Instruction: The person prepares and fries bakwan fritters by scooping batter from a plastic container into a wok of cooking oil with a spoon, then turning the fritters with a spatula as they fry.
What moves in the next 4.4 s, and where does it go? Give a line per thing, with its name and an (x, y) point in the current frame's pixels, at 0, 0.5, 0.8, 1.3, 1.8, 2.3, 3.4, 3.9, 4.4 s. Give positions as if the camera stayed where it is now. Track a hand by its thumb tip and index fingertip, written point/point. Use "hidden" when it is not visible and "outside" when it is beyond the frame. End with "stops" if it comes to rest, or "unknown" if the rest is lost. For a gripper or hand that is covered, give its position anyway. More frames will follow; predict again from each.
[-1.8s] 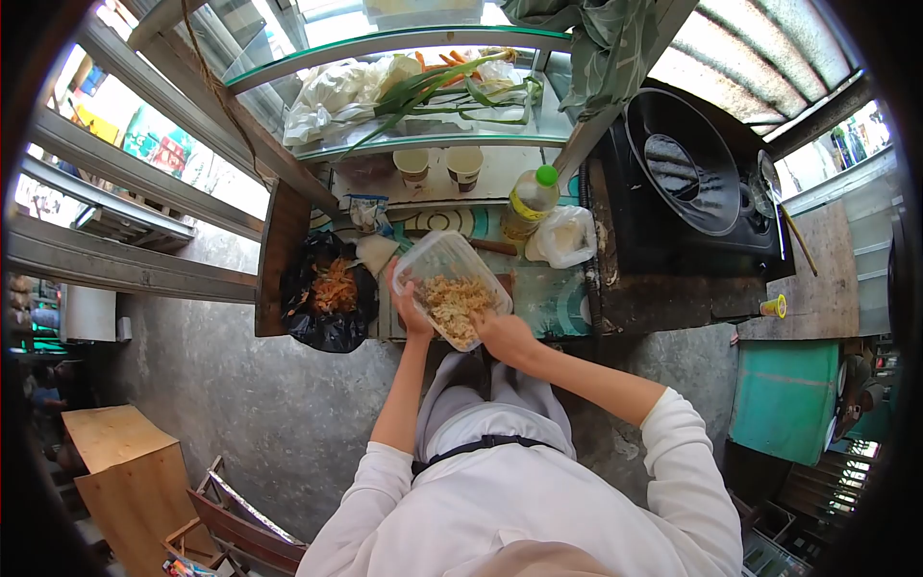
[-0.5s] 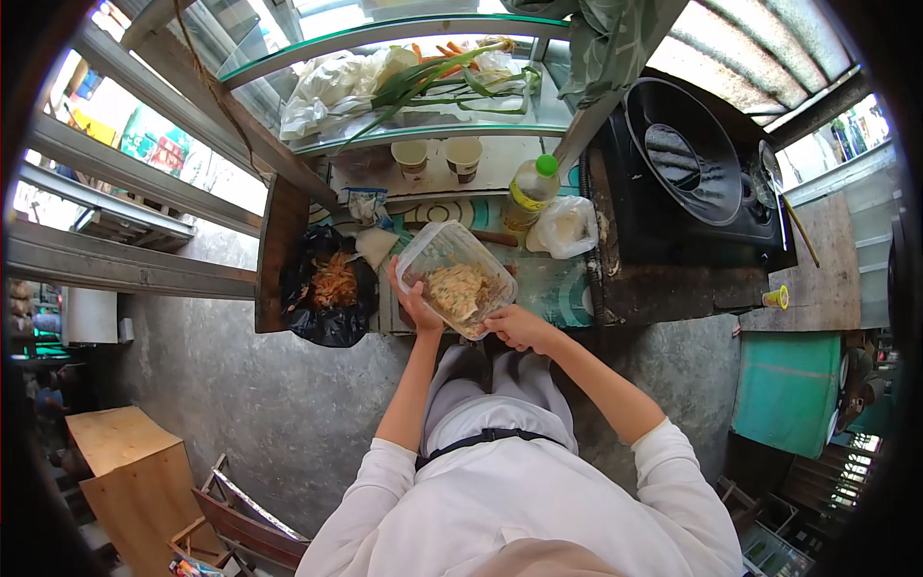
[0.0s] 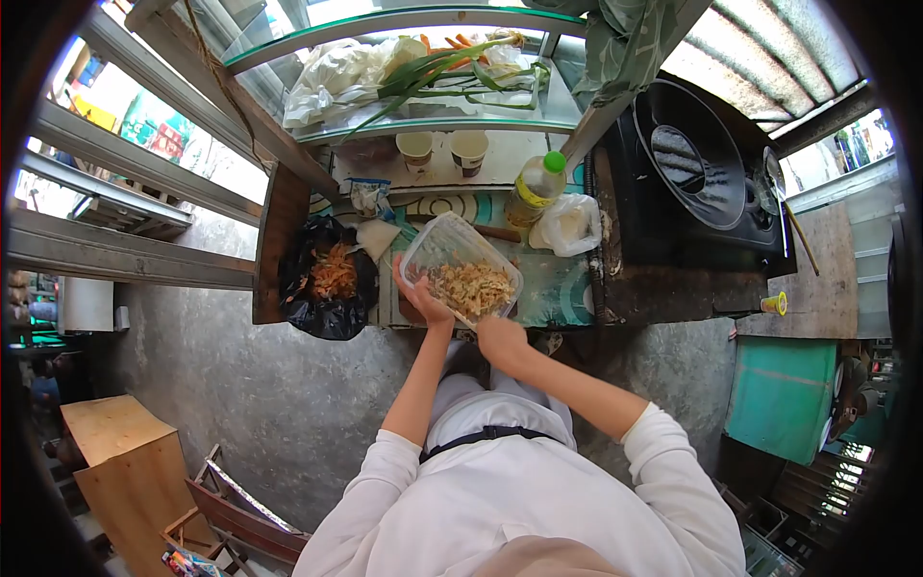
gold-colored spoon: (467, 320) (485, 312) (492, 305) (505, 292) (491, 306) (489, 305) (489, 300) (481, 329) (480, 302)
right hand: (486, 334)/(487, 334) (496, 330)/(498, 328) (517, 312)/(518, 314) (524, 310)/(523, 308) (502, 315)/(505, 316) (511, 318)/(511, 314) (509, 308)/(509, 310) (489, 337)/(490, 332) (497, 301)/(493, 316)

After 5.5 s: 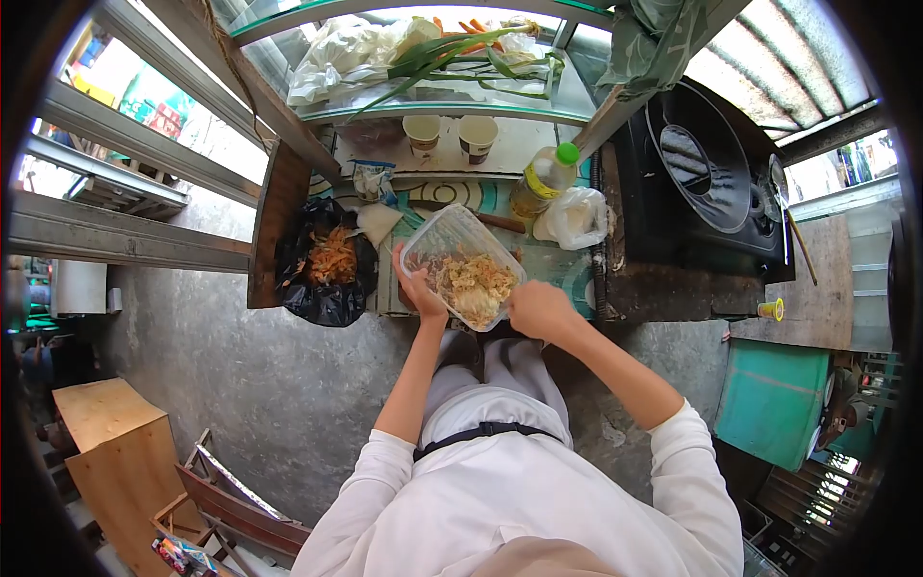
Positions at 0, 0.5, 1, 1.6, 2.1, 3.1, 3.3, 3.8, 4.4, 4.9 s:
gold-colored spoon: (499, 304) (511, 312) (509, 296) (518, 308) (516, 317) (512, 320) (511, 323) (515, 329) (529, 309) (520, 324)
left hand: (420, 270)/(402, 243) (422, 273)/(404, 251) (405, 277)/(396, 266) (406, 276)/(407, 275) (399, 277)/(403, 271) (405, 275)/(406, 271) (404, 277)/(407, 269) (400, 275)/(405, 269) (411, 274)/(393, 254) (419, 277)/(396, 247)
right hand: (516, 311)/(520, 313) (521, 316)/(527, 320) (524, 301)/(521, 321) (535, 316)/(538, 337) (536, 331)/(539, 352) (531, 333)/(533, 355) (530, 338)/(531, 361) (534, 347)/(536, 369) (550, 320)/(554, 338) (541, 332)/(548, 332)

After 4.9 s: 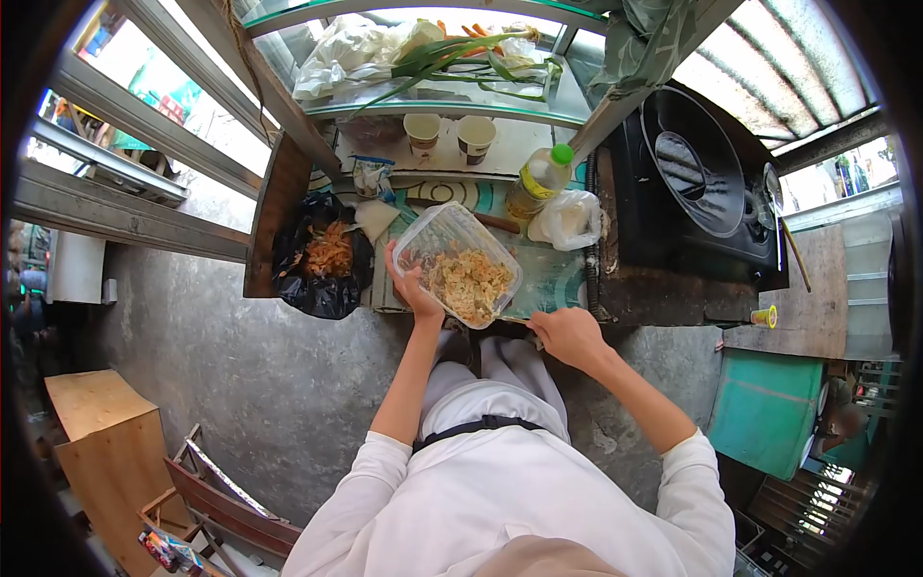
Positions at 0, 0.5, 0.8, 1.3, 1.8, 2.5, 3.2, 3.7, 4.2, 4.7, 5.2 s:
clear plastic container of batter: (457, 264) (455, 270) (454, 267) (461, 266) (465, 266) (469, 265) (463, 274) (466, 272) (468, 273) (473, 270) (476, 269)
gold-colored spoon: (512, 319) (520, 294) (498, 312) (503, 322) (489, 306) (450, 259) (462, 290) (464, 291) (487, 285) (484, 281) (505, 275)
left hand: (414, 270)/(392, 241) (410, 274)/(394, 243) (411, 274)/(390, 242) (418, 270)/(402, 235) (425, 271)/(408, 234) (407, 261)/(410, 228) (391, 270)/(402, 238) (392, 272)/(403, 236) (406, 265)/(408, 231) (414, 261)/(417, 227) (417, 259)/(420, 226)
right hand: (533, 327)/(540, 327) (543, 296)/(549, 296) (512, 314)/(516, 326) (523, 330)/(521, 330) (498, 310)/(502, 313) (470, 281)/(469, 268) (482, 311)/(475, 299) (485, 315)/(477, 300) (514, 310)/(500, 291) (514, 309)/(498, 288) (528, 304)/(512, 283)

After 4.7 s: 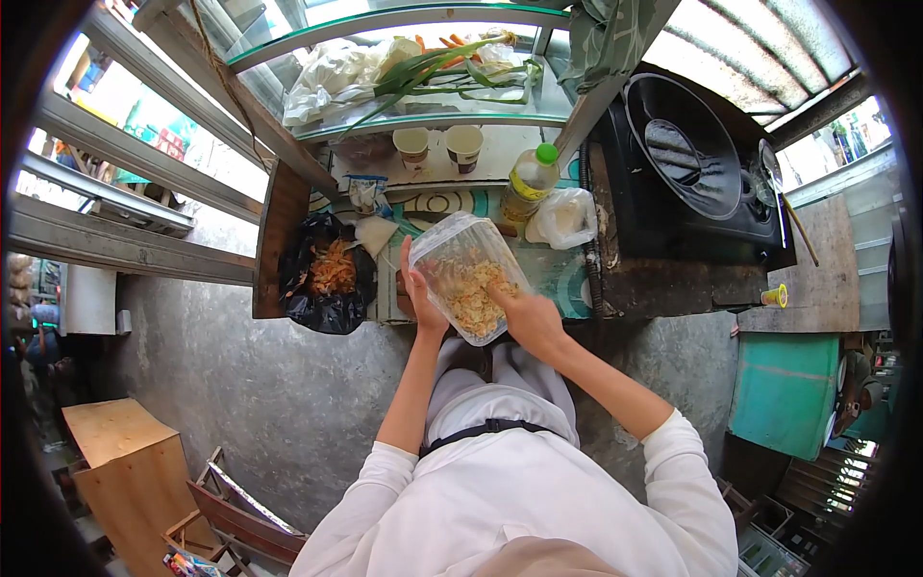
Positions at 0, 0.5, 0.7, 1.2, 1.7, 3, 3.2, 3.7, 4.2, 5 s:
clear plastic container of batter: (467, 276) (471, 275) (469, 275) (473, 270) (468, 270) (454, 266) (456, 270) (457, 264) (455, 261) (452, 258)
gold-colored spoon: (480, 286) (501, 278) (503, 290) (506, 287) (501, 275) (510, 284) (502, 302) (514, 284) (507, 282) (491, 287)
left hand: (408, 272)/(411, 239) (411, 269)/(414, 238) (410, 269)/(414, 236) (418, 264)/(418, 230) (416, 264)/(411, 237) (399, 267)/(394, 246) (399, 274)/(394, 252) (413, 263)/(398, 242) (406, 261)/(397, 241) (394, 253)/(395, 233)
right hand: (512, 311)/(495, 292) (525, 305)/(508, 286) (525, 307)/(507, 289) (535, 303)/(519, 283) (528, 301)/(516, 276) (532, 308)/(520, 285) (523, 330)/(514, 307) (532, 310)/(520, 284) (529, 307)/(516, 287) (516, 309)/(497, 290)

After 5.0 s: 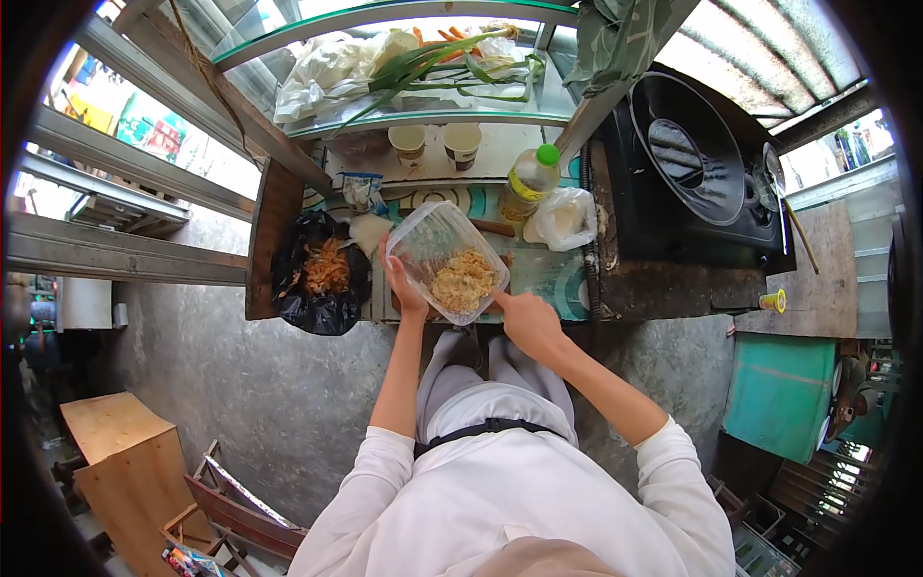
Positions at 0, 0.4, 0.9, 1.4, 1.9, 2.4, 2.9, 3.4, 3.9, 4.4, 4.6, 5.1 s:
gold-colored spoon: (487, 291) (479, 298) (481, 300) (474, 319) (481, 319) (468, 327) (473, 329) (480, 322) (477, 329) (488, 316) (484, 324) (484, 323)
left hand: (388, 256)/(389, 234) (384, 254)/(388, 234) (387, 254)/(388, 235) (389, 259)/(392, 236) (391, 257)/(387, 239) (386, 269)/(385, 245) (392, 269)/(393, 242) (387, 270)/(385, 248) (380, 277)/(372, 255) (391, 276)/(381, 245) (397, 275)/(383, 245) (393, 275)/(392, 244)
right hand: (512, 315)/(494, 295) (502, 314)/(489, 305) (499, 316)/(489, 294) (496, 344)/(487, 323) (501, 327)/(486, 324) (487, 336)/(472, 334) (494, 360)/(486, 338) (494, 331)/(480, 329) (498, 355)/(493, 343) (513, 333)/(504, 323) (513, 349)/(505, 331) (508, 335)/(494, 335)

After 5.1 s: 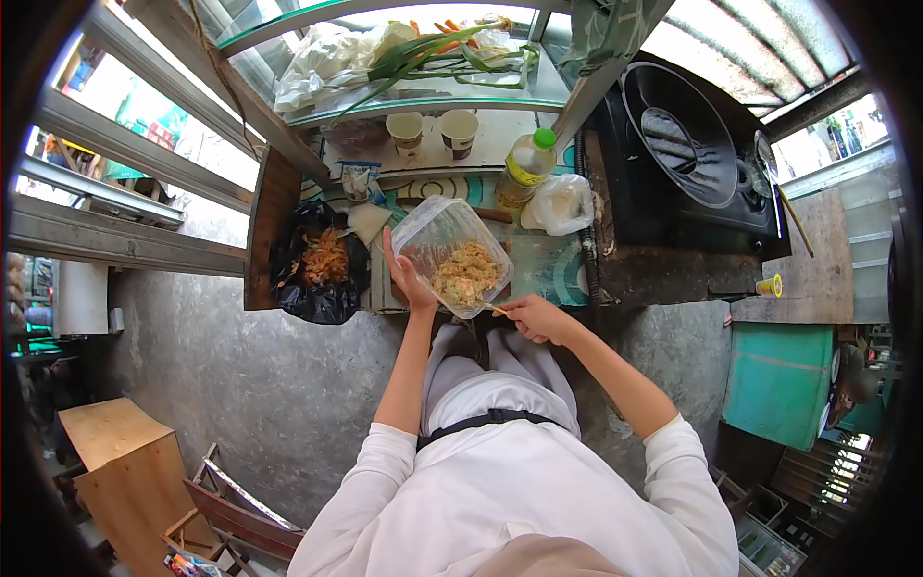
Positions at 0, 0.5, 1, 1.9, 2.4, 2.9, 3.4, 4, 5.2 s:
clear plastic container of batter: (451, 255) (452, 257) (456, 257) (461, 259) (469, 263) (453, 256) (449, 249) (442, 248) (554, 246)
gold-colored spoon: (486, 306) (482, 308) (482, 316) (486, 317) (483, 293) (486, 292) (477, 312) (482, 294) (686, 284)
left hand: (394, 258)/(392, 229) (393, 258)/(392, 227) (396, 260)/(390, 231) (403, 252)/(398, 225) (419, 241)/(419, 213) (393, 251)/(392, 228) (385, 256)/(382, 234) (379, 259)/(374, 246) (688, 284)/(691, 289)
right hand: (510, 317)/(496, 318) (503, 314)/(495, 314) (500, 325)/(489, 318) (502, 329)/(490, 329) (503, 299)/(495, 298) (505, 301)/(492, 305) (487, 324)/(483, 322) (500, 310)/(489, 312) (716, 294)/(706, 295)

